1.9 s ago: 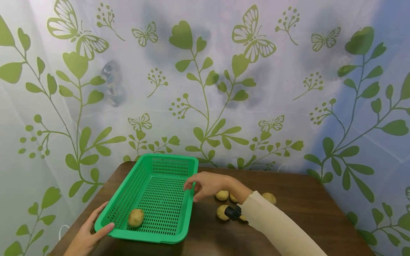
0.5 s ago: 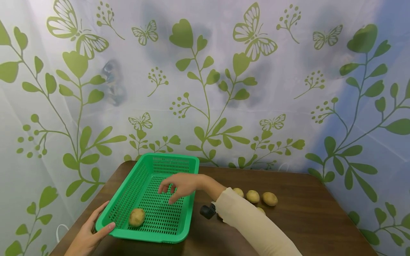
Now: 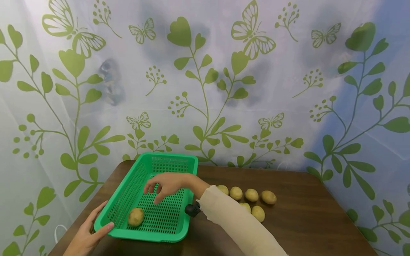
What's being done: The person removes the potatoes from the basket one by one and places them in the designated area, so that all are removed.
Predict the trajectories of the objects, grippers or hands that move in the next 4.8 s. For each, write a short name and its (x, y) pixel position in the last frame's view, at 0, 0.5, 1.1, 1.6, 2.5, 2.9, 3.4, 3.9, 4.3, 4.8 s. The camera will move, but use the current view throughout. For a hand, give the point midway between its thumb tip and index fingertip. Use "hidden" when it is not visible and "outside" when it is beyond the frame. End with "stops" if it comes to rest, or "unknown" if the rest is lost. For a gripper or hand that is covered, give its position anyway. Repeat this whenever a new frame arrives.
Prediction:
yellow potato: (135, 217) (135, 217) (135, 217) (135, 217) (139, 218) (135, 215) (130, 210) (134, 208) (139, 205) (148, 204)
right hand: (151, 201) (137, 205) (133, 213) (133, 219) (137, 221) (134, 219) (129, 212) (134, 209) (138, 206) (148, 204)

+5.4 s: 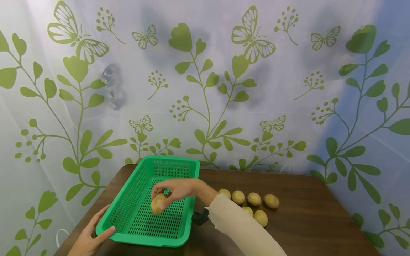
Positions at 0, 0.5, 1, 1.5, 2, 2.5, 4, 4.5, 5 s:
yellow potato: (159, 204) (169, 202) (180, 200) (187, 198) (196, 199) (209, 199) (252, 206) (263, 210) (276, 215)
right hand: (158, 205) (168, 203) (179, 201) (186, 200) (195, 200) (209, 200) (252, 205) (265, 209) (278, 215)

